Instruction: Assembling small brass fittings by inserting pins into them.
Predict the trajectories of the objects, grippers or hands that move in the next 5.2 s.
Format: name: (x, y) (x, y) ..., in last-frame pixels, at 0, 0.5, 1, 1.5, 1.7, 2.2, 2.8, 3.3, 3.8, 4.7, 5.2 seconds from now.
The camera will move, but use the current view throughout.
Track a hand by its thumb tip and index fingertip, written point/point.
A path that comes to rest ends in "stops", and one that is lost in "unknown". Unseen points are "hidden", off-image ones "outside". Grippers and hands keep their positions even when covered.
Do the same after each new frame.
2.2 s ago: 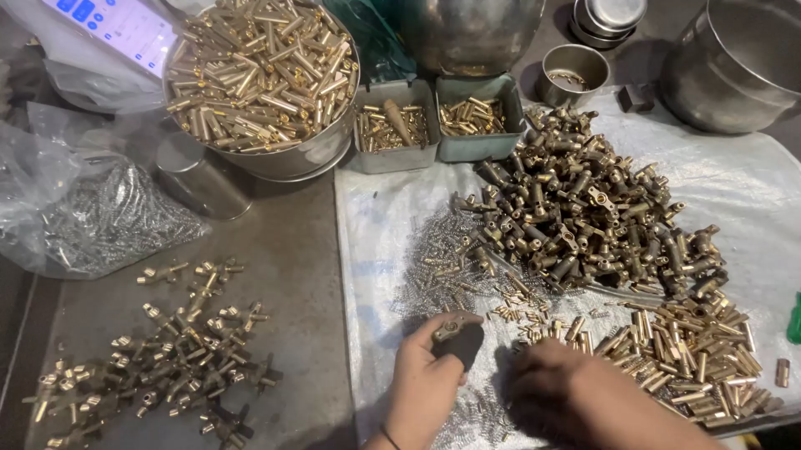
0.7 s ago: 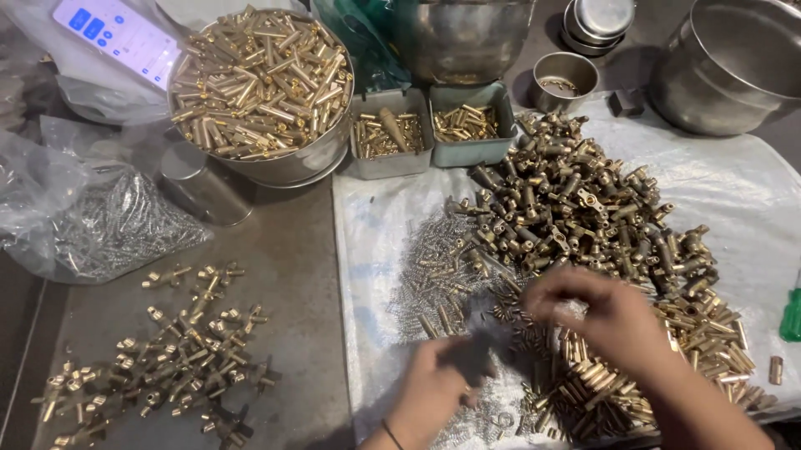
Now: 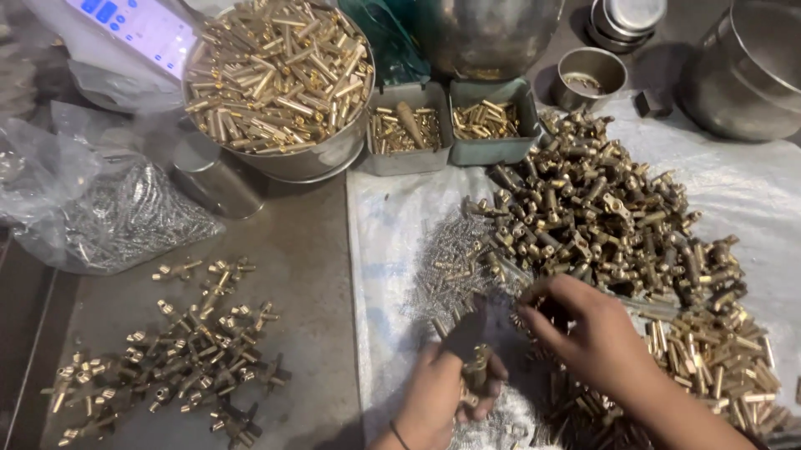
brass valve fitting: (476, 369) (466, 391) (483, 398) (481, 400) (488, 362) (454, 336) (479, 370) (490, 374) (491, 378) (484, 368) (484, 362)
left hand: (468, 328)/(494, 376) (454, 360)/(465, 365) (486, 365)/(502, 365) (494, 383)/(507, 367) (508, 388)/(514, 346) (485, 347)/(482, 335) (504, 397)/(503, 349) (509, 395)/(516, 374) (514, 397)/(511, 382) (492, 385)/(500, 366) (506, 383)/(505, 362)
right hand: (523, 317)/(526, 296) (493, 387)/(485, 362) (576, 290)/(592, 284) (595, 309)/(603, 293) (554, 323)/(558, 291) (493, 318)/(491, 298) (515, 354)/(506, 331) (530, 378)/(519, 367) (607, 362)/(612, 342) (526, 382)/(498, 343) (511, 368)/(512, 352)

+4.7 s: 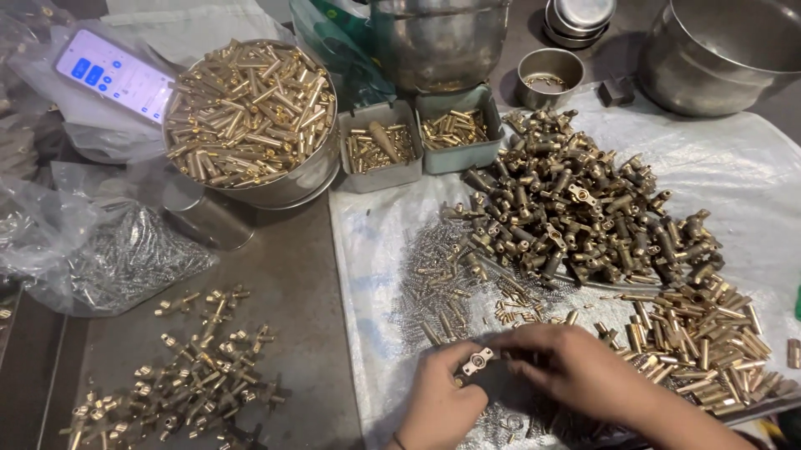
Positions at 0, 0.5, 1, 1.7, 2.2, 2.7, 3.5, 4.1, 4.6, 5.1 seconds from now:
brass valve fitting: (477, 361) (476, 355) (481, 358) (490, 373) (498, 377) (485, 376) (478, 412) (463, 386) (457, 378) (454, 379)
cylindrical brass pin: (507, 355) (497, 346) (521, 304) (505, 357) (509, 369) hidden hidden hidden hidden hidden
left hand: (485, 377)/(492, 358) (499, 374)/(497, 354) (497, 376)/(504, 353) (503, 390)/(504, 366) (511, 393)/(512, 376) (489, 392)/(500, 361) (497, 365)/(522, 370) (470, 339)/(489, 352) (452, 323)/(481, 354) (444, 323)/(473, 354)
right hand: (516, 370)/(485, 335) (500, 358)/(502, 343) (544, 306)/(527, 291) (516, 362)/(504, 326) (519, 369)/(497, 327) (513, 378)/(501, 344) (503, 395)/(490, 349) (555, 308)/(553, 297) (498, 328)/(487, 306) (500, 340)/(484, 312)

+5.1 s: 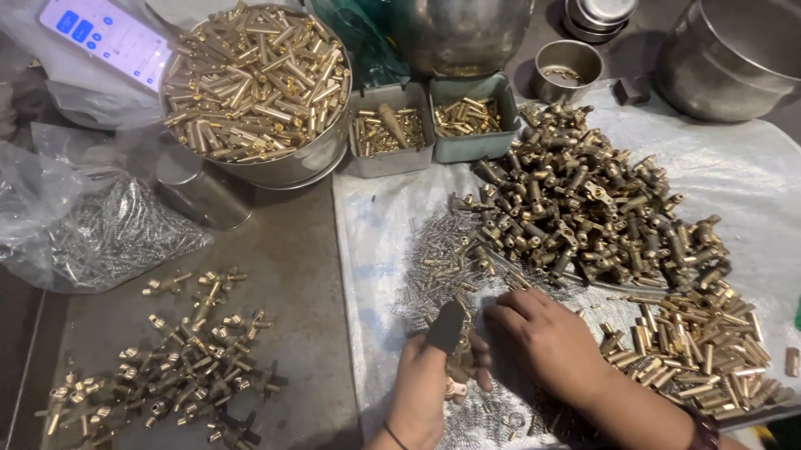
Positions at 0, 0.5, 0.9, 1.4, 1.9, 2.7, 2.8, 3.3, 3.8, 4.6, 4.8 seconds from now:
brass valve fitting: (458, 373) (460, 382) (466, 384) (464, 383) (491, 364) (469, 372) (473, 377) (469, 373) (462, 368) (461, 382) (464, 382)
left hand: (450, 315)/(478, 348) (456, 329)/(479, 343) (460, 320)/(495, 344) (448, 314)/(492, 358) (492, 391)/(492, 354) (473, 319)/(492, 357) (474, 322)/(493, 358) (475, 334)/(489, 352) (456, 312)/(483, 347) (459, 324)/(480, 345) (463, 341)/(480, 342)
right hand: (504, 335)/(490, 306) (492, 372)/(482, 343) (500, 360)/(504, 348) (583, 289)/(576, 279) (509, 388)/(493, 374) (594, 215)/(581, 195) (656, 232)/(639, 212) (534, 324)/(526, 307) (513, 329)/(507, 307) (490, 367)/(484, 344) (494, 369)/(491, 353)

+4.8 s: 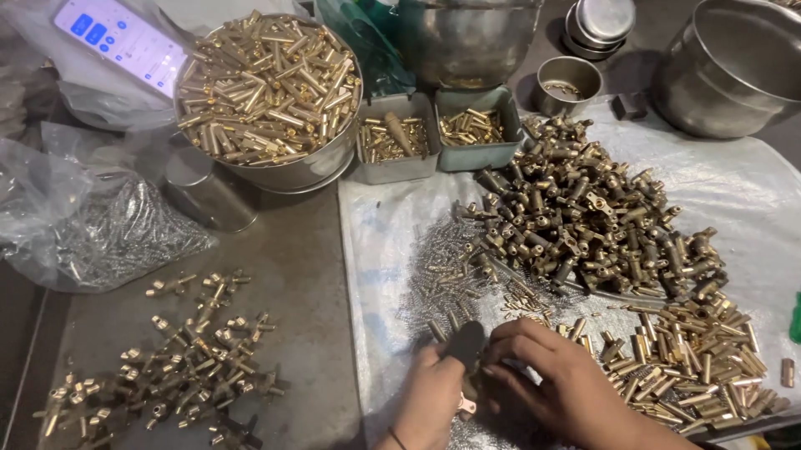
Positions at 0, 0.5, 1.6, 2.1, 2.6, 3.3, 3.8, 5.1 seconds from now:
brass valve fitting: hidden (610, 272) (450, 321) (483, 365) (489, 384) (479, 349) (486, 355) (490, 382)
left hand: (467, 350)/(484, 351) (510, 392)/(519, 381) (464, 345)/(462, 309) (500, 386)/(506, 350) (509, 406)/(518, 381) (499, 370)/(500, 346) (506, 377)/(513, 349) (510, 397)/(519, 375)
right hand: (500, 377)/(496, 362) (605, 283)/(608, 259) (506, 348)/(496, 314) (521, 375)/(509, 356) (536, 394)/(510, 371) (620, 305)/(616, 281) (602, 355)/(584, 318) (513, 372)/(511, 354)

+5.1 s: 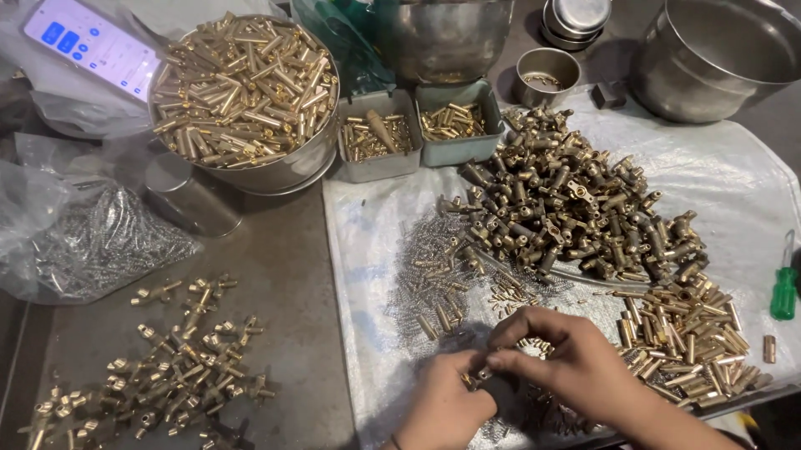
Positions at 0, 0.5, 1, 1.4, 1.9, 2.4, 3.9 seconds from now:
brass valve fitting: (478, 375) (470, 376) (458, 375) (459, 376) (449, 366) hidden hidden
brass valve fitting: hidden hidden hidden hidden hidden (647, 217) (513, 400)
left hand: (498, 389)/(506, 367) (474, 344)/(489, 358) (450, 321)/(482, 353) (452, 324)/(480, 347) (441, 341)/(462, 352) (297, 373)/(296, 314) (528, 411)/(530, 388)
right hand: (499, 363)/(496, 346) (543, 300)/(535, 284) (507, 322)/(498, 305) (492, 369)/(483, 348) (510, 351)/(512, 337) (633, 223)/(640, 197) (545, 407)/(548, 397)

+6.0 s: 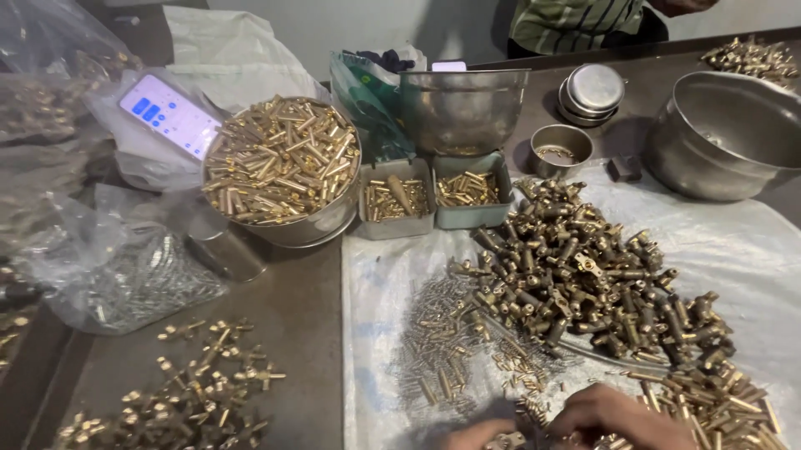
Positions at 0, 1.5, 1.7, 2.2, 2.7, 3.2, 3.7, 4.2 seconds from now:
brass valve fitting: (507, 440) (469, 440) (475, 440) outside outside outside hidden hidden
brass valve fitting: hidden hidden hidden hidden hidden (559, 330) (494, 425) (505, 447)
left hand: (504, 446)/(512, 426) (460, 393)/outside (461, 401)/(484, 429) (492, 426)/outside (478, 444)/(503, 441) outside outside/(513, 422) outside
right hand: outside/(564, 429) (522, 413)/(508, 390) (514, 435)/(505, 415) outside/(521, 446) (582, 360)/(554, 325) (578, 369)/(550, 336) (547, 411)/(550, 380) (549, 413)/(545, 386)

